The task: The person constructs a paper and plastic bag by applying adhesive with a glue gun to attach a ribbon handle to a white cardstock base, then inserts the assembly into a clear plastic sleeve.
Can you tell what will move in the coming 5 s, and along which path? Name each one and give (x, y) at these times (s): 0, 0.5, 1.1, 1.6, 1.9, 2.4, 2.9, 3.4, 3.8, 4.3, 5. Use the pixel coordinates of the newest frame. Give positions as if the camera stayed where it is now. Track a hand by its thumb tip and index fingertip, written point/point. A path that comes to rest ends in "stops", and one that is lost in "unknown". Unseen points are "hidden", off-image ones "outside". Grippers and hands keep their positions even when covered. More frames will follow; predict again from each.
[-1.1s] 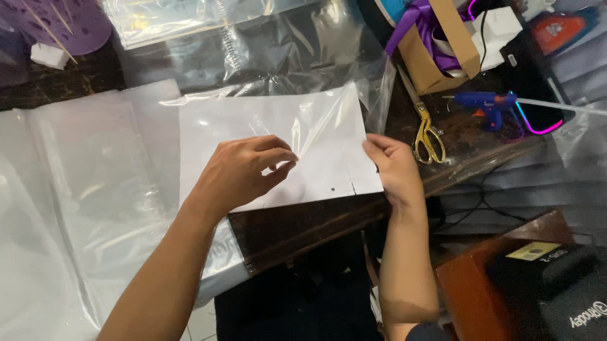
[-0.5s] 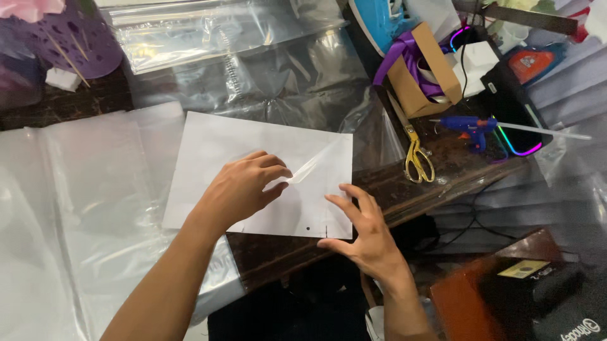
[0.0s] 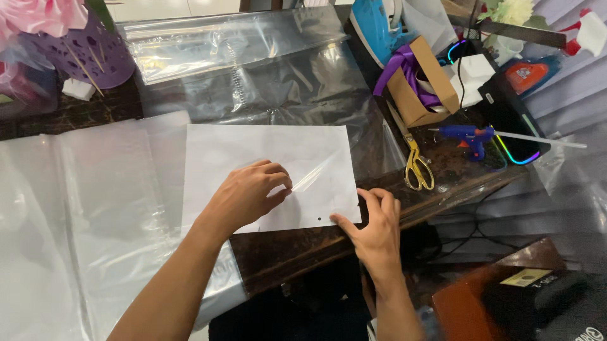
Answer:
white cardstock sheet: (270, 176) (283, 166) (274, 155) (275, 156) (275, 155) (277, 155) (277, 150) (276, 155) (277, 150) stops
left hand: (284, 195)/(285, 193) (288, 196)/(288, 195) (238, 152)/(232, 143) (240, 166)/(230, 147) (242, 167)/(225, 142) (242, 169)/(224, 142) (265, 179)/(250, 144) (263, 177)/(243, 143) stops
right hand: (332, 217)/(360, 192) (372, 175)/(372, 173) (358, 171)/(359, 161) (361, 168)/(363, 158) (366, 168)/(368, 159) (366, 166)/(368, 159) (364, 168)/(367, 162) (368, 168)/(370, 162) (370, 166)/(373, 162) (369, 165)/(371, 163) (383, 168)/(382, 164)

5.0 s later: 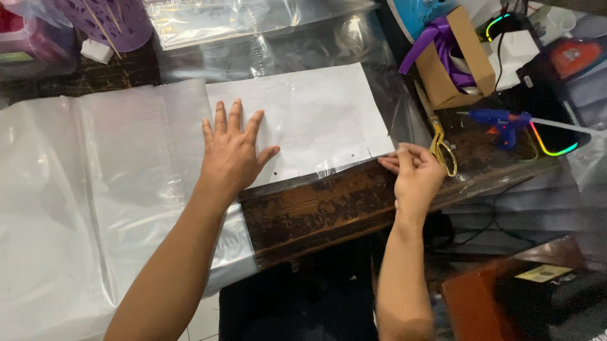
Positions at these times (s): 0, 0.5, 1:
left hand: (277, 149)/(260, 114) (273, 149)/(256, 114) (253, 126)/(236, 106)
right hand: (404, 150)/(403, 146) (369, 155)/(373, 139) (350, 97)/(351, 89)

